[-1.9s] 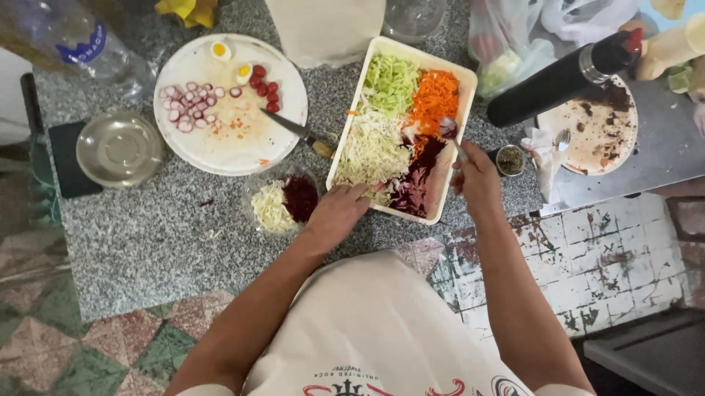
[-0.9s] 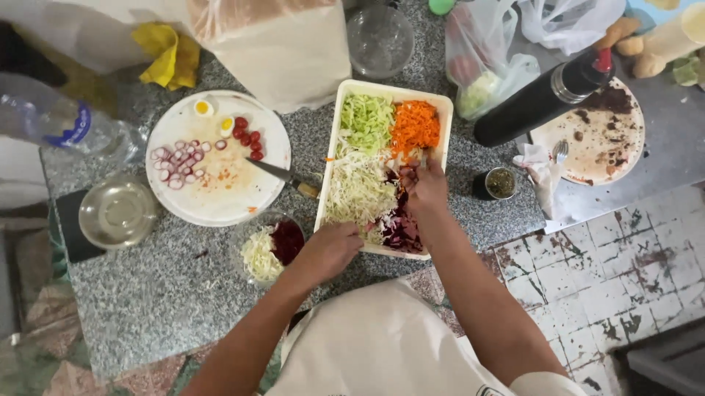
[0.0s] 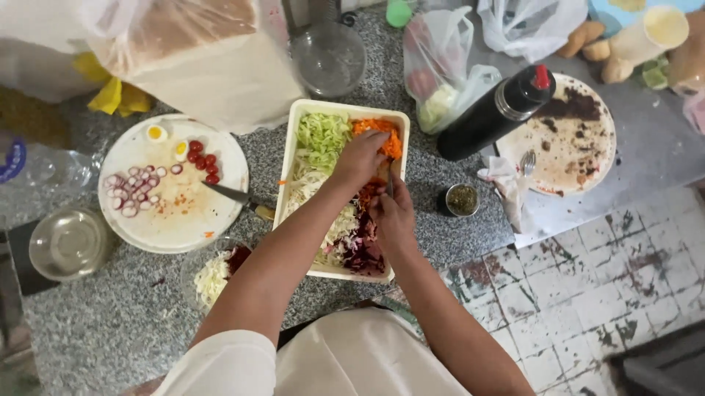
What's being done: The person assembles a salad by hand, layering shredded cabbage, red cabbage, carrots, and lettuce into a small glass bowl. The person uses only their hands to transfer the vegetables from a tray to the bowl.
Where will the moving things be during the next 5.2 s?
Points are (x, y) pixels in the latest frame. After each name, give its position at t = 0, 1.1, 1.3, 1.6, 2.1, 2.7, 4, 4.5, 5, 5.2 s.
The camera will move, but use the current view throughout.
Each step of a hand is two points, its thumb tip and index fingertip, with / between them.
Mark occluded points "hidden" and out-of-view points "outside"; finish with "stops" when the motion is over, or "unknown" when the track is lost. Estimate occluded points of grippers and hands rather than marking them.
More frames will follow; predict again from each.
metal spoon: (390, 176) (220, 283) (209, 273) (210, 275) (212, 279) (364, 206) hidden (380, 172) (275, 234) (206, 274)
portion of grated carrot: (387, 147) (207, 258) (216, 259) (220, 255) (222, 249) (222, 249) (222, 249) (222, 249) (222, 249) hidden
portion of grated carrot: hidden hidden hidden hidden hidden hidden hidden (377, 151) (245, 213) (187, 262)
left hand: (385, 156)/(389, 133) (210, 268)/(194, 254) (220, 267)/(197, 250) (195, 278)/(194, 251) (198, 276)/(204, 256) (208, 265)/(211, 261) (369, 154)/(381, 144) (375, 147)/(387, 138) (245, 234)/(249, 208) (203, 272)/(191, 254)
right hand: (384, 194)/(388, 171) (238, 299)/(221, 281) (232, 291)/(218, 273) (231, 289)/(220, 268) (226, 291)/(227, 275) (376, 232)/(380, 216) (378, 182)/(375, 175) (386, 195)/(386, 173) (297, 261)/(285, 236) (231, 291)/(215, 273)

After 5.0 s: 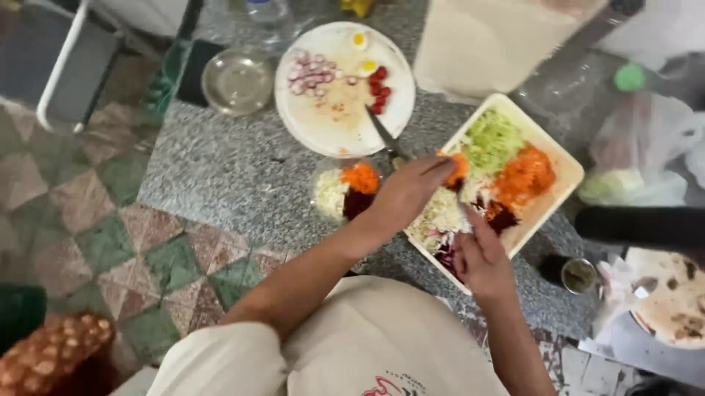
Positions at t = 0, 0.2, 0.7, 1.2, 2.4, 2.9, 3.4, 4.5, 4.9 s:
metal spoon: (460, 200) (383, 192) (442, 207) (494, 221) (359, 181) (360, 182) (364, 180) (514, 199) (518, 203)
portion of grated carrot: (455, 167) (368, 171) (361, 175) (365, 181) (345, 187) (341, 185) (339, 182) (445, 185) (445, 185)
left hand: (445, 184)/(461, 166) (362, 185)/(365, 165) (355, 180)/(361, 171) (351, 179)/(361, 172) (327, 163)/(333, 151) (325, 162)/(331, 152) (317, 169)/(324, 155) (404, 203)/(418, 196) (411, 200)/(427, 192)
right hand: (468, 236)/(464, 207) (398, 220)/(386, 196) (400, 228)/(389, 199) (510, 271)/(491, 249) (373, 199)/(357, 179) (381, 205)/(364, 189) (386, 202)/(378, 190) (515, 218)/(516, 205) (510, 218)/(519, 206)

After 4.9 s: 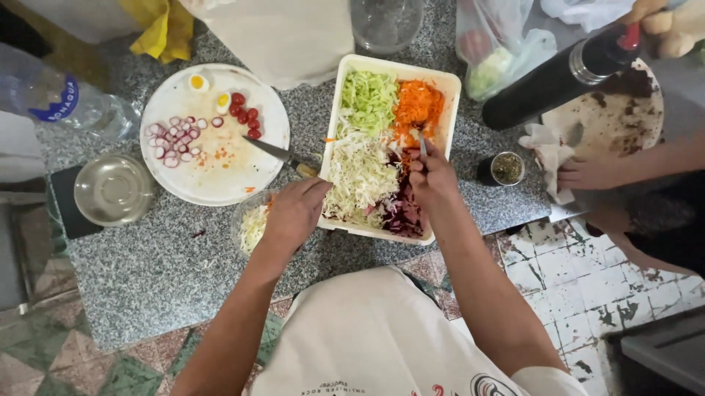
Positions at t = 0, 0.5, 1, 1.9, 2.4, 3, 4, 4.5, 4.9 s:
metal spoon: (421, 140) (426, 159) (319, 217) (425, 225) (426, 238) stops
portion of grated carrot: (415, 118) (413, 126) (281, 214) (296, 220) (294, 219) (292, 219) (295, 225) stops
left hand: (323, 200)/(331, 185) (292, 189)/(301, 175) (259, 224)/(259, 208) (282, 217)/(281, 207) (321, 239)/(293, 218) (313, 245)/(281, 223) (364, 105)/(390, 85) (361, 83)/(377, 78) (363, 83)/(374, 74)
right hand: (422, 157)/(423, 142) (430, 180)/(428, 161) (336, 234)/(317, 216) (432, 254)/(432, 236) (416, 239)/(424, 216) (418, 246)/(429, 223) (494, 273)/(500, 254) (519, 249)/(522, 229) (499, 227)/(498, 205)

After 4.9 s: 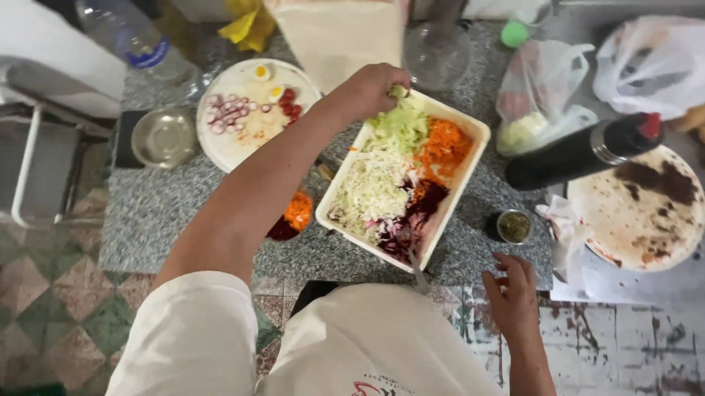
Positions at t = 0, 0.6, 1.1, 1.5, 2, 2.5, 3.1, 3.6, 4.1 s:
handful of shredded lettuce: (399, 110) (254, 188) (259, 204) (242, 199) (270, 195) (269, 201) (276, 210) (260, 211) hidden
left hand: (395, 102)/(407, 97) (267, 183)/(281, 176) (259, 210)/(281, 182) (239, 206)/(233, 203) (272, 195)/(271, 198) (260, 196)/(266, 198) (280, 203)/(278, 208) (267, 205)/(271, 209) (275, 206)/(282, 206)
right hand: (487, 275)/(493, 254) (401, 265)/(403, 242) (289, 249)/(283, 220) (253, 211)/(276, 200) (285, 211)/(290, 204) (295, 247)/(302, 237) (286, 240)/(298, 219) (289, 242)/(304, 218) (293, 251)/(305, 229)

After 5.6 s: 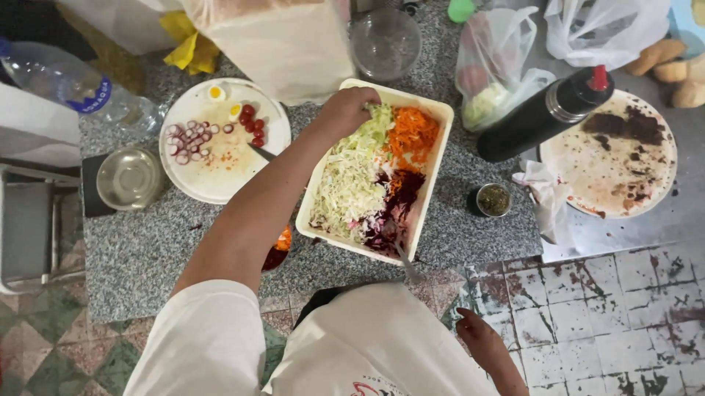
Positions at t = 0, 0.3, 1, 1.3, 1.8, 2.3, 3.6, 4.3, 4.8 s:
small glass salad bowl: (268, 242) (268, 242) (268, 242) (268, 242) (268, 242) (268, 242) (250, 234) (246, 239) (246, 242)
handful of shredded lettuce: (377, 117) (347, 126) (247, 223) (229, 227) (239, 213) (225, 214) (226, 217) (215, 225) (221, 234)
left hand: (369, 114)/(379, 104) (338, 133)/(345, 116) (240, 227)/(249, 207) (228, 242)/(231, 226) (227, 234)/(230, 231) (221, 231)/(221, 225) (220, 234)/(230, 229) (215, 254)/(212, 250) (210, 253)/(222, 237)
right hand: (461, 326)/(458, 311) (467, 315)/(445, 310) (299, 284)/(293, 264) (231, 247)/(221, 217) (251, 239)/(257, 234) (234, 230)/(238, 223) (240, 246)/(248, 217) (246, 240)/(236, 213) (255, 238)/(246, 214)

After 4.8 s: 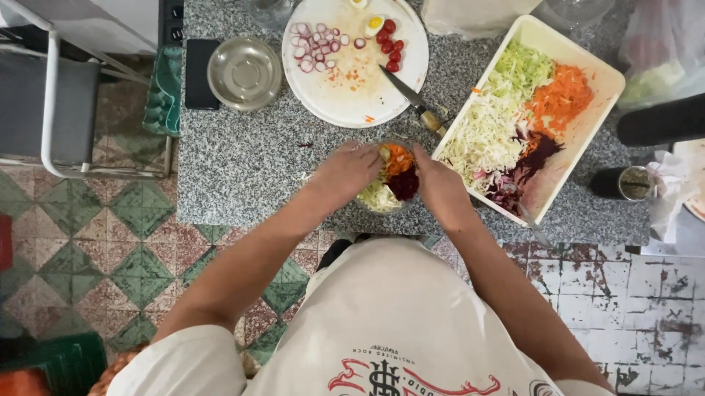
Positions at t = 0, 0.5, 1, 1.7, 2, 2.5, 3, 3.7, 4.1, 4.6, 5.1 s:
handful of shredded lettuce: (381, 161) (373, 175) (371, 170) (368, 163) stops
pinch of shredded white cabbage: hidden hidden hidden hidden hidden (498, 156) (498, 132) (514, 124) (372, 194) (386, 195) (391, 195)
left hand: (364, 179)/(379, 164) (362, 174)/(377, 160) (370, 174)/(377, 165) (365, 214)/(364, 203) (363, 213)/(363, 196) (368, 204)/(365, 196) (351, 191)/(352, 184) (344, 188)/(351, 178) (360, 198)/(364, 181) (379, 204)/(380, 202) (383, 202)/(381, 198)
right hand: (420, 172)/(414, 144) (419, 176)/(418, 149) (419, 190)/(425, 162) (405, 213)/(383, 206) (409, 218)/(390, 206) (490, 161)/(493, 153) (493, 139)/(491, 130) (520, 129)/(522, 117) (379, 195)/(372, 181) (393, 204)/(396, 198) (400, 233)/(393, 218)

